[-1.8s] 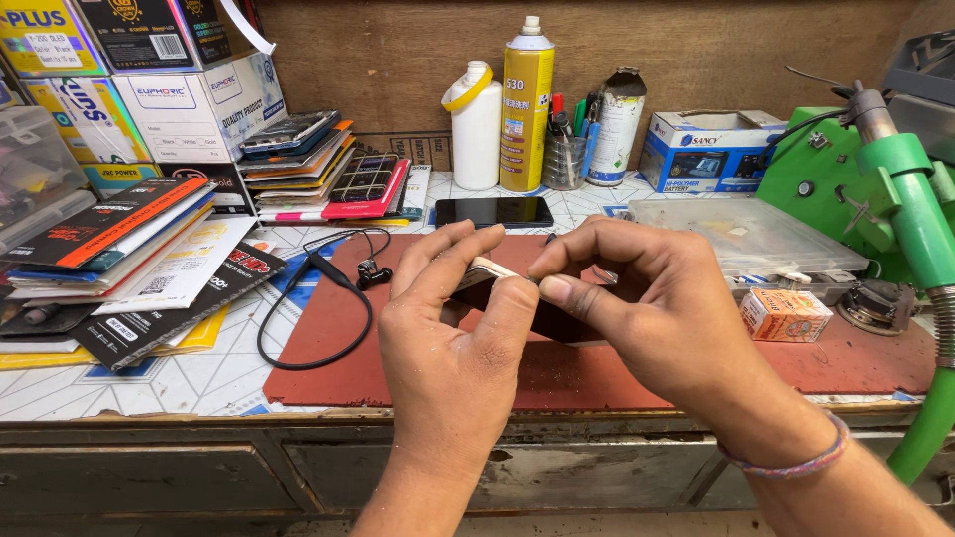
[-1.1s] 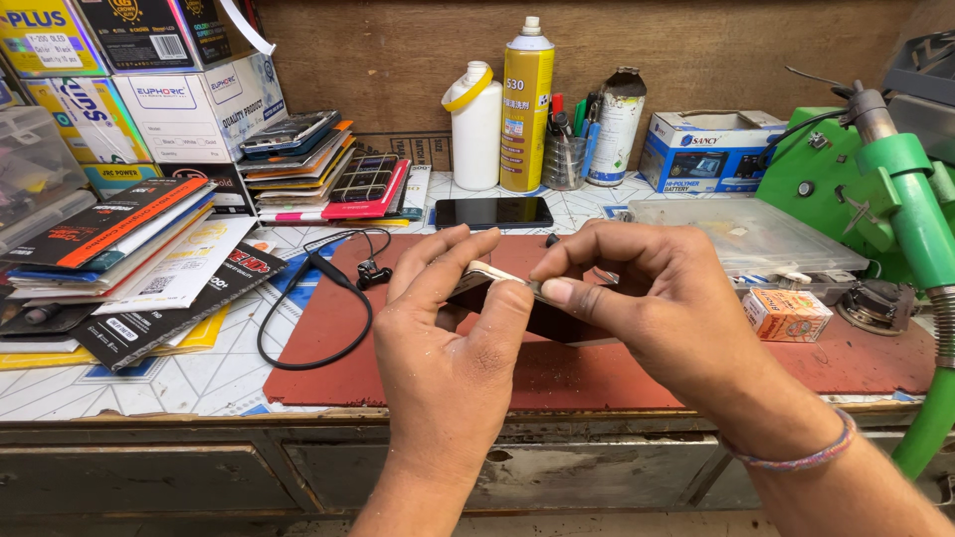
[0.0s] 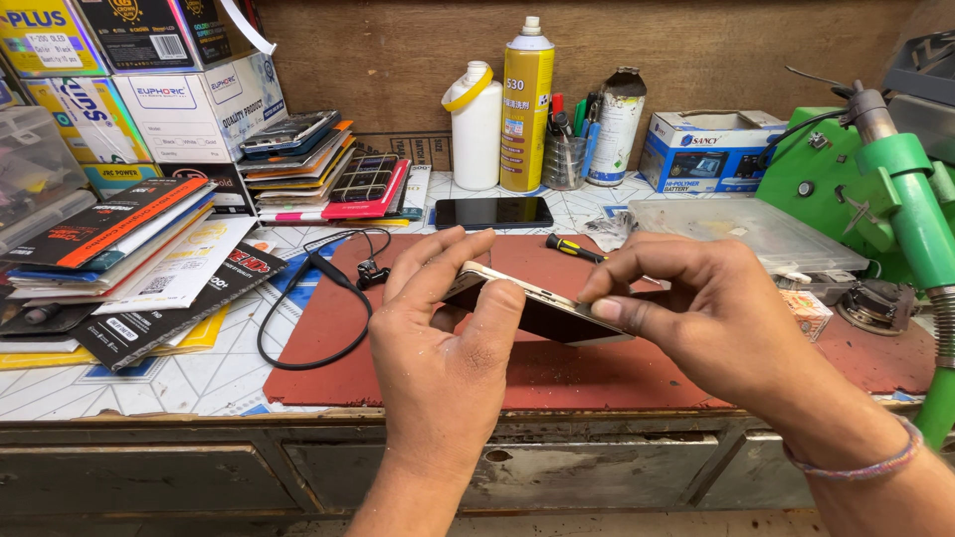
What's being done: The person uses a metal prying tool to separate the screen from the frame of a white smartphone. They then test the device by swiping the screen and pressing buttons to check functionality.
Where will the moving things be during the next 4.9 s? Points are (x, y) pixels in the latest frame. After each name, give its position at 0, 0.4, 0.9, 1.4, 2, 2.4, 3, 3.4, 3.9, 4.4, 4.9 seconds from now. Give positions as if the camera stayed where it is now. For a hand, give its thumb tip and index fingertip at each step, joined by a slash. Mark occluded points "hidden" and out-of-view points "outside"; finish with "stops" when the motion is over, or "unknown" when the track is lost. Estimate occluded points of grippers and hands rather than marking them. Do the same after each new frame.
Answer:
white smartphone: (539, 304) (540, 305) (540, 306) (539, 307) (539, 306) (541, 307) (542, 308) (542, 306) (541, 306) (535, 305) (510, 304)
small metal prying blade: (583, 306) (583, 303) (574, 309) (571, 310) (574, 307) (563, 305) (560, 304) (601, 268) (606, 309) (613, 353) hidden
left hand: (505, 284)/(494, 239) (512, 287)/(501, 239) (512, 289)/(501, 238) (510, 294)/(499, 239) (514, 292)/(503, 239) (515, 292)/(504, 239) (519, 296)/(504, 241) (513, 292)/(502, 240) (510, 292)/(499, 239) (503, 290)/(496, 240) (500, 297)/(502, 263)
right hand: (604, 311)/(593, 298) (601, 310)/(592, 301) (592, 315)/(584, 303) (589, 316)/(578, 304) (591, 314)/(583, 300) (584, 310)/(572, 300) (582, 308)/(570, 299) (628, 276)/(616, 254) (611, 296)/(606, 280) (589, 300)/(575, 274) (544, 306)/(539, 292)

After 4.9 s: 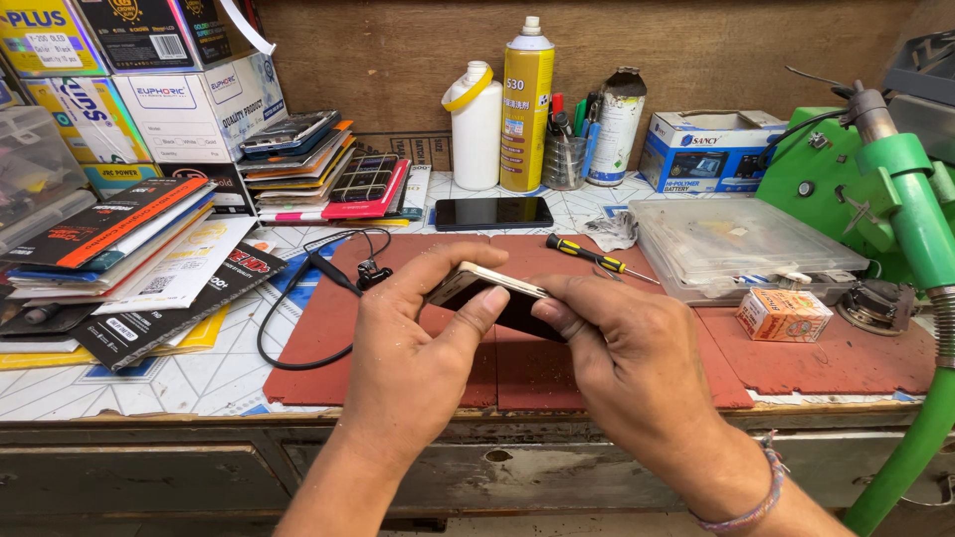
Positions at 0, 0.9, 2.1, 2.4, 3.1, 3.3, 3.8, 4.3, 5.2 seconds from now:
white smartphone: (512, 303) (505, 317) (503, 313) (499, 315) (502, 314) (505, 314) (515, 317) (560, 250) (553, 247)
left hand: (501, 296)/(504, 261) (463, 302)/(468, 293) (476, 295)/(475, 285) (466, 288)/(472, 280) (482, 292)/(490, 289) (489, 289)/(495, 283) (523, 294)/(506, 282) (445, 193)/(453, 191) (420, 229)/(414, 240)
right hand: (545, 305)/(541, 290) (547, 319)/(546, 292) (544, 311)/(542, 282) (543, 314)/(539, 286) (540, 309)/(533, 279) (545, 310)/(547, 292) (549, 306)/(546, 288) (607, 235)/(590, 218) (590, 249)/(598, 234)

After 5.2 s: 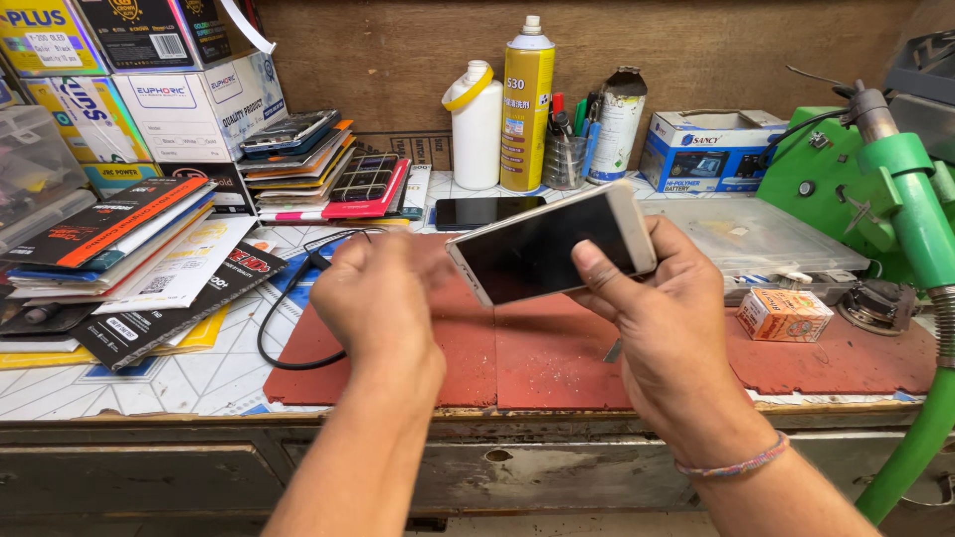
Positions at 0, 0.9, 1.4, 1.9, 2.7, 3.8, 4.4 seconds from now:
white smartphone: (549, 246) (515, 263) (604, 203) (465, 233) (497, 264) (480, 250) (502, 216)
small metal prying blade: (613, 352) (613, 352) (613, 352) (613, 352) hidden (593, 298) (579, 284)
left hand: (417, 228)/(411, 240) (511, 246)/(530, 266) (463, 225)/(484, 233) (451, 229)/(466, 235) (485, 250)/(490, 263) (463, 241)/(475, 249) (484, 201)/(501, 204)
right hand: (586, 248)/(594, 233) (525, 295)/(520, 278) (606, 225)/(596, 221) (606, 330)/(594, 312) (581, 312)/(591, 306) (601, 301)/(592, 285) (596, 284)/(585, 274)

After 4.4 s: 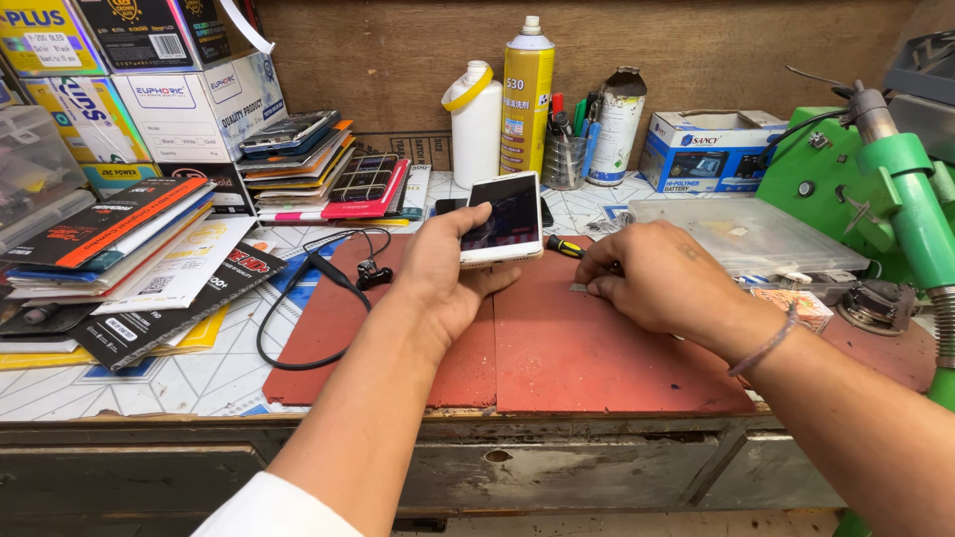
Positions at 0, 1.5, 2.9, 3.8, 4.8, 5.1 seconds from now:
white smartphone: (501, 218) (495, 212) (496, 219) (512, 248) (519, 263) (506, 245)
small metal prying blade: (579, 286) (512, 408) hidden hidden (639, 323) (607, 322)
left hand: (484, 202)/(500, 206) (477, 202)/(490, 209) (485, 203)/(501, 211) (498, 225)/(507, 229) (509, 238)/(516, 242) (490, 225)/(498, 235)
right hand: (596, 286)/(584, 276) (538, 403)/(518, 398) (470, 309)/(453, 301) (559, 400)/(541, 394) (662, 336)/(657, 325) (624, 332)/(616, 316)

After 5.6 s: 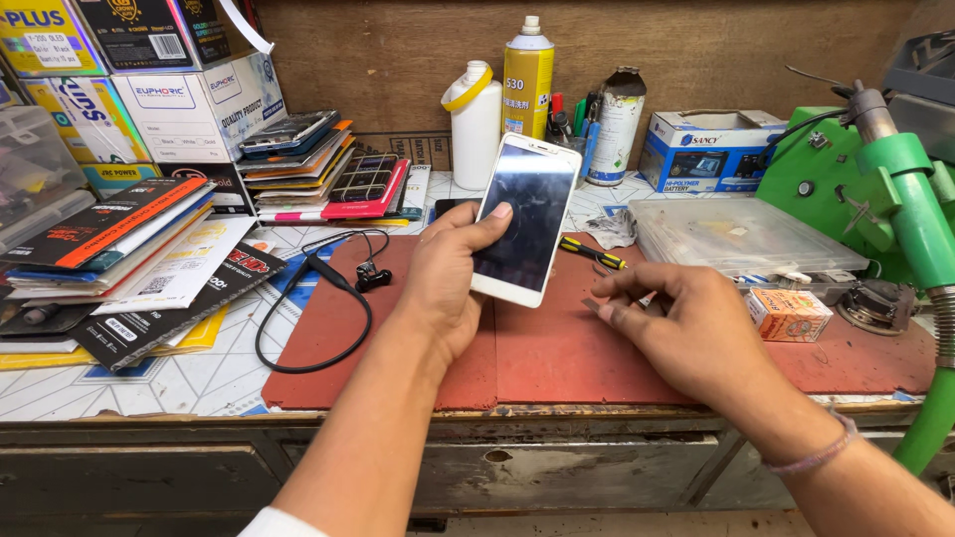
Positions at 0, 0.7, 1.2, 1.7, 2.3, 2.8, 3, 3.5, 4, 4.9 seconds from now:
white smartphone: (527, 219) (535, 249) (511, 254) (520, 253) stops
left hand: (503, 209)/(519, 206) (525, 247)/(530, 239) (521, 243)/(518, 231) (469, 223)/(511, 229) (474, 236)/(511, 233) (478, 234)/(513, 234) (477, 234)/(514, 233) (475, 234)/(510, 234) stops
right hand: (605, 308)/(606, 296) (545, 252)/(530, 251) (525, 272)/(526, 259) (539, 265)/(566, 238) (543, 265)/(574, 236) (542, 265)/(570, 238) (547, 270)/(583, 240) (548, 270)/(584, 236) (548, 272)/(585, 231) (544, 266)/(568, 241)

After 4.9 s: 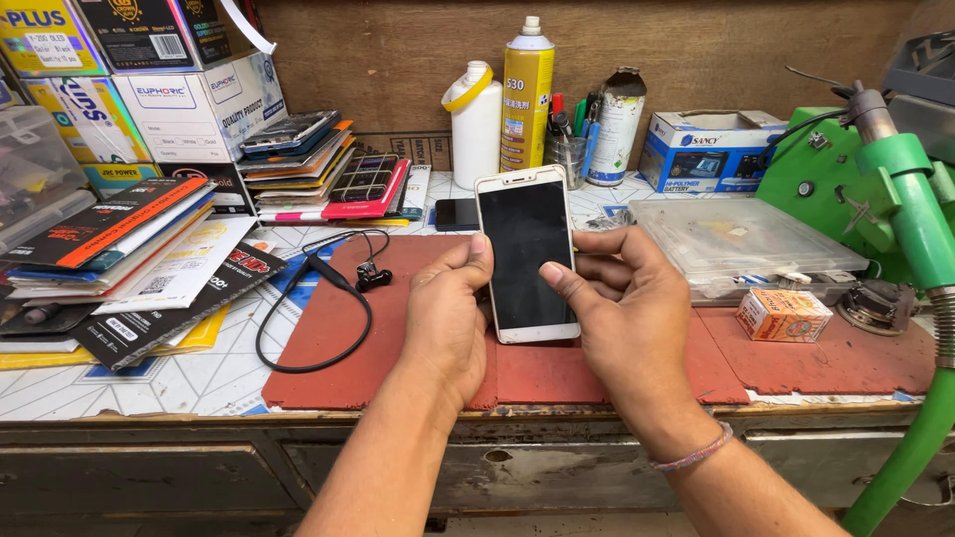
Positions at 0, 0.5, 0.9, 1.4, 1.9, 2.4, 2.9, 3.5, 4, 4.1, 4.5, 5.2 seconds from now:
white smartphone: (530, 254) (523, 253) (520, 263) (524, 255) (497, 264) (515, 267) stops
left hand: (479, 236)/(509, 235) (476, 236)/(504, 238) (452, 193)/(472, 190) (496, 183)/(499, 174) (471, 204)/(474, 197) (507, 201)/(507, 194) (516, 198)/(517, 193) stops
right hand: (547, 265)/(571, 239) (542, 263)/(538, 261) (552, 267)/(538, 260) (554, 268)/(550, 245) (519, 286)/(519, 242) (554, 246)/(506, 256) (559, 233)/(499, 247) (557, 242)/(506, 246) (561, 241)/(503, 252) (558, 237)/(501, 249) (566, 239)/(504, 257) (578, 232)/(504, 257)

